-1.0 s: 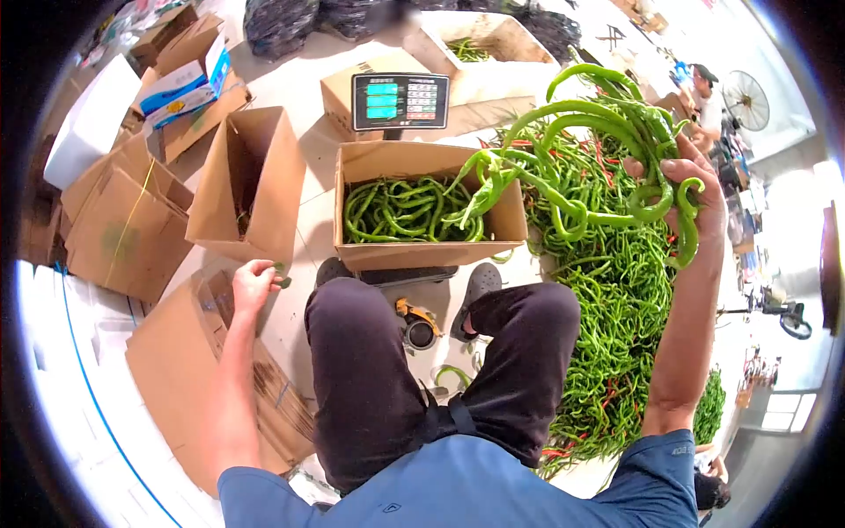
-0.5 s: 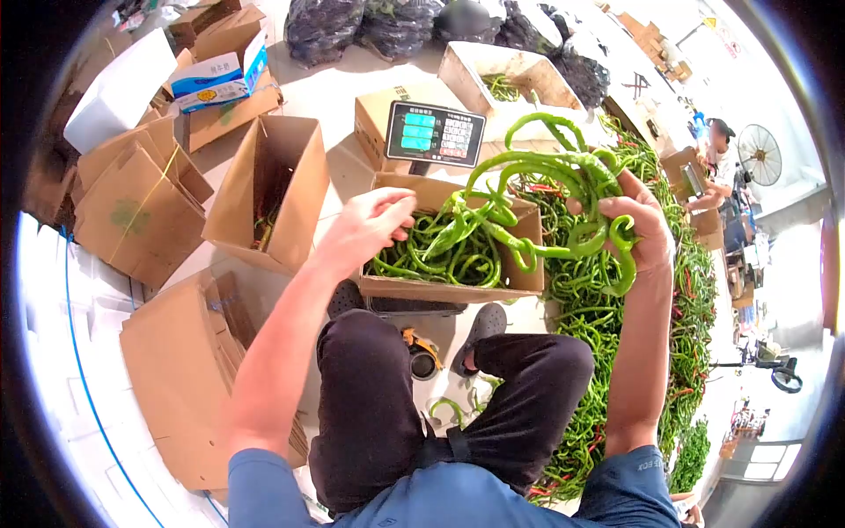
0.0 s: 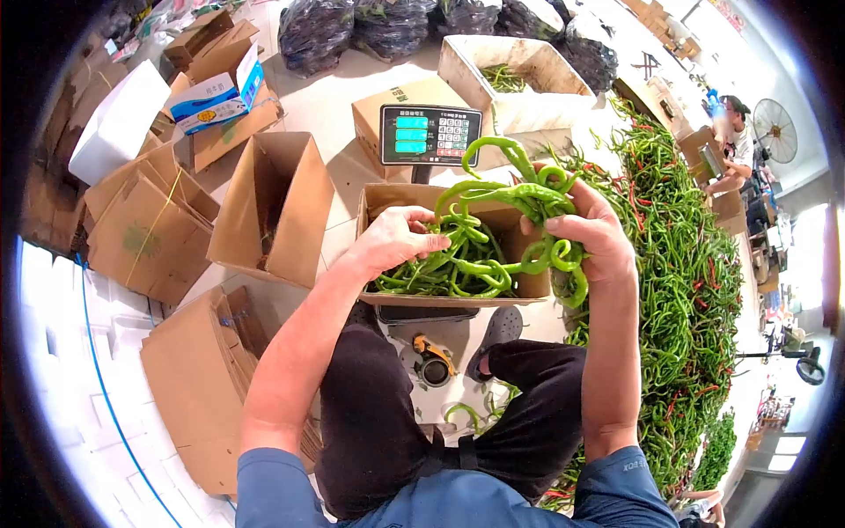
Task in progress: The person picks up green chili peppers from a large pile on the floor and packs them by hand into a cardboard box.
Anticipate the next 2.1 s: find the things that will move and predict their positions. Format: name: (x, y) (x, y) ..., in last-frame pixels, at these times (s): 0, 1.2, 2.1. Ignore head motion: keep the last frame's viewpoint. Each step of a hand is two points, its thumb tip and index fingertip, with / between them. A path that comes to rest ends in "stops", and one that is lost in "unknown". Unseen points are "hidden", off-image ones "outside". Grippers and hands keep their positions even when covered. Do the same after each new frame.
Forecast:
bunch of green chili peppers: (528, 211) (534, 238) (487, 254)
long green chili pepper: hidden (426, 238) (366, 225)
left hand: (443, 243)/(442, 224) (399, 221)/(407, 211) (360, 230)/(368, 203)
right hand: (552, 227)/(536, 170) (561, 244)/(545, 196) (514, 238)/(509, 210)

